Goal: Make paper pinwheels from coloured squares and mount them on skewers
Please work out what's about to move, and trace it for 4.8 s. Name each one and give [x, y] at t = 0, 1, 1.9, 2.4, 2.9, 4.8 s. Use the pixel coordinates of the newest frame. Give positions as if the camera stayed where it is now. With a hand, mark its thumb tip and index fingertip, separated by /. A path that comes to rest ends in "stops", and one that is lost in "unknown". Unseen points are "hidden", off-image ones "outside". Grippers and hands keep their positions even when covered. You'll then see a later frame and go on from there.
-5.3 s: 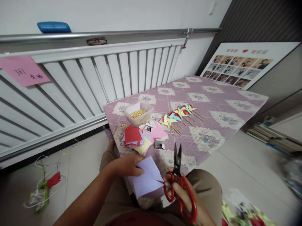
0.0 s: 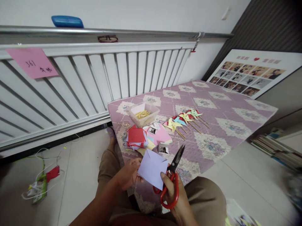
lavender paper square: [153, 168] [145, 157] [143, 154] [143, 154] [143, 154] [156, 168]
red-handled scissors: [172, 174] hidden hidden [156, 190] [156, 190] [174, 176]
left hand: [142, 162]/[144, 162] [142, 162]/[142, 160] [140, 158]/[139, 156] [141, 158]/[140, 155] [141, 158]/[139, 156] [155, 173]/[155, 172]

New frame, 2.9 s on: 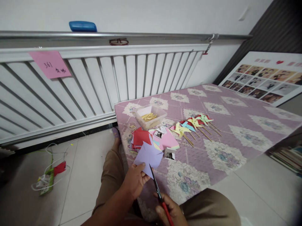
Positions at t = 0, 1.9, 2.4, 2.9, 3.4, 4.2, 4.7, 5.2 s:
lavender paper square: [149, 159] [162, 175] [155, 164] [148, 155] [150, 157] [149, 157] [149, 157] [146, 158]
red-handled scissors: [161, 199] [181, 186] [180, 189] [171, 194] [162, 199] [161, 197] [160, 194] [192, 186]
left hand: [147, 163]/[145, 160] [161, 181]/[161, 179] [153, 169]/[151, 167] [147, 160]/[144, 157] [149, 163]/[147, 160] [149, 162]/[146, 159] [148, 162]/[144, 159] [147, 163]/[142, 160]
right hand: [156, 204]/[152, 196] [168, 180]/[171, 175] [172, 186]/[171, 177] unknown

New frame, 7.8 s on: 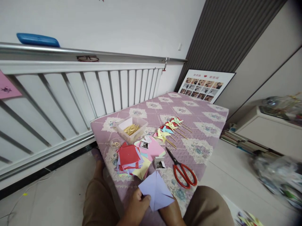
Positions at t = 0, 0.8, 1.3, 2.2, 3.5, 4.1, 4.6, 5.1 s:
lavender paper square: [156, 190] [154, 182] [153, 183] stops

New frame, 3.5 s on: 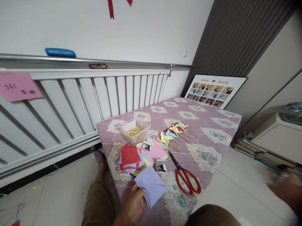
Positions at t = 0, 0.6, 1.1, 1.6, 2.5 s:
left hand: [146, 189]/[146, 183] [148, 188]/[146, 182] [147, 187]/[145, 182] [148, 186]/[147, 182] [151, 184]/[150, 184]

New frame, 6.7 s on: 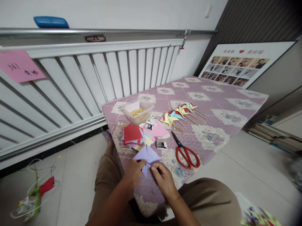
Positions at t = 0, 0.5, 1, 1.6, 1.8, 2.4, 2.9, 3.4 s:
right hand: [152, 167]/[151, 170] [152, 164]/[153, 169] [152, 164]/[153, 169] [152, 164]/[153, 169] [152, 164]/[153, 169] [155, 162]/[154, 161] [154, 163]/[151, 165] [152, 163]/[151, 166]

